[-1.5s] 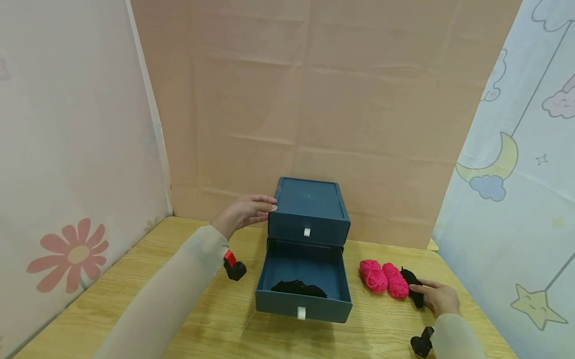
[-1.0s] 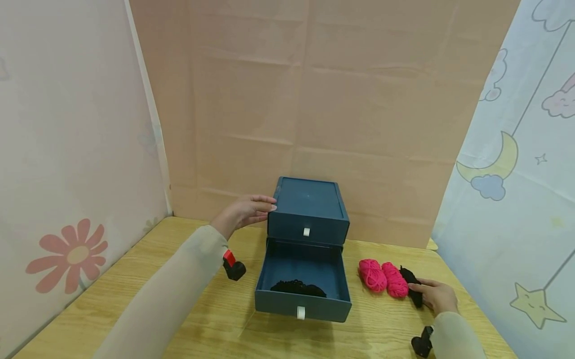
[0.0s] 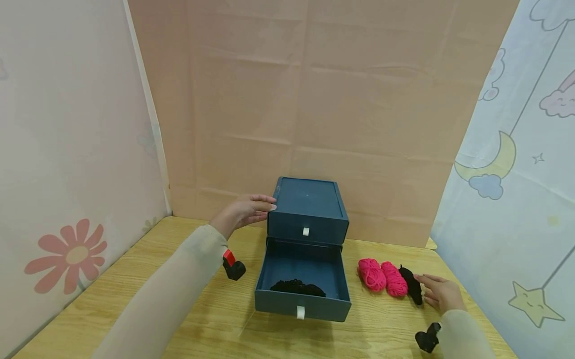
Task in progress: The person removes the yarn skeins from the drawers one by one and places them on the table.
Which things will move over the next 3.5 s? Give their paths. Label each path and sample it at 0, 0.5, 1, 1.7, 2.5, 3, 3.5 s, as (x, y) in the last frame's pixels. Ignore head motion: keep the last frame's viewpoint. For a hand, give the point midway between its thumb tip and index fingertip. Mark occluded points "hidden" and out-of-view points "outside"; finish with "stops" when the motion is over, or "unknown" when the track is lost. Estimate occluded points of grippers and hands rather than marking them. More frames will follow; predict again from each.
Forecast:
right hand: (429, 277) (433, 233) (380, 222) (312, 263) (302, 291) stops

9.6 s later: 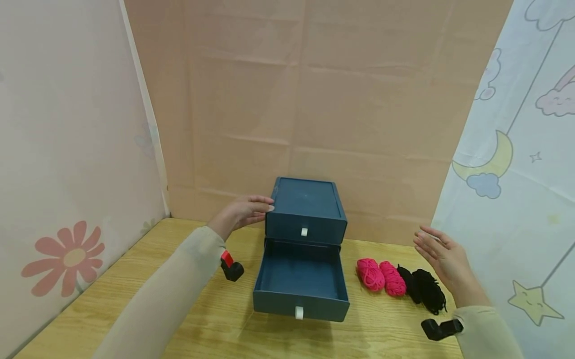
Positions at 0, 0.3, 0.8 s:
right hand: (431, 234) (392, 233) (345, 264)

